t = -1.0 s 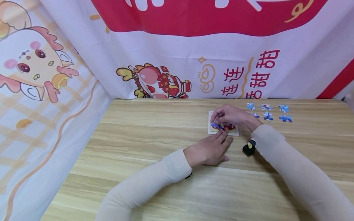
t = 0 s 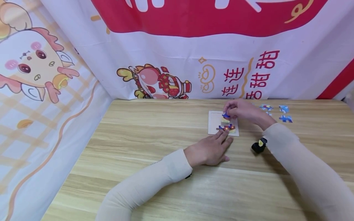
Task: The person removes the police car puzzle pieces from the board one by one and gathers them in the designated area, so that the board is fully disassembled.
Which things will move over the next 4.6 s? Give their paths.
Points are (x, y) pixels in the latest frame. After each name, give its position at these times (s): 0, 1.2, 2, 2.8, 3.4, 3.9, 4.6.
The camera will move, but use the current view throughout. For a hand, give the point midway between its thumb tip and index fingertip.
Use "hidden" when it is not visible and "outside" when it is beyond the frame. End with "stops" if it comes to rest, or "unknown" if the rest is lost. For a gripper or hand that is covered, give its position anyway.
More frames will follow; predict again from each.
blue and yellow corner puzzle piece: (226, 118) (255, 125) (255, 126) stops
right hand: (222, 113) (251, 119) (251, 121) (237, 120) (223, 123) stops

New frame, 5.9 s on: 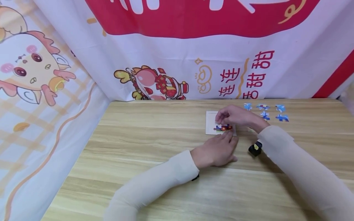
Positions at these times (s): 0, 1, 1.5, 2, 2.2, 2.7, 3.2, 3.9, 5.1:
blue and red edge puzzle piece: (220, 128) (220, 128) (220, 128) (221, 128) (221, 127) (226, 123) (252, 121) (268, 128) (267, 128)
right hand: (216, 122) (214, 122) (215, 123) (214, 124) (215, 123) (221, 119) (247, 116) (261, 123) (250, 120)

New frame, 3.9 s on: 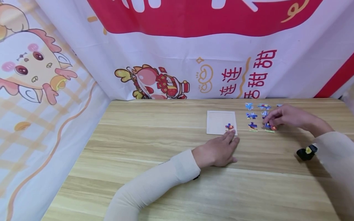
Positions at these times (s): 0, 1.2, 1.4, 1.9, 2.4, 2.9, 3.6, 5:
red, blue and yellow corner puzzle piece: (230, 127) (230, 127) (230, 127) (230, 127) (229, 128) (229, 128) (229, 129) (250, 124)
left hand: (235, 148) (235, 148) (230, 147) (210, 143) (210, 143) unknown
right hand: (262, 123) (251, 120) (244, 119) (227, 123) (224, 126) (226, 127) (225, 127) (246, 120)

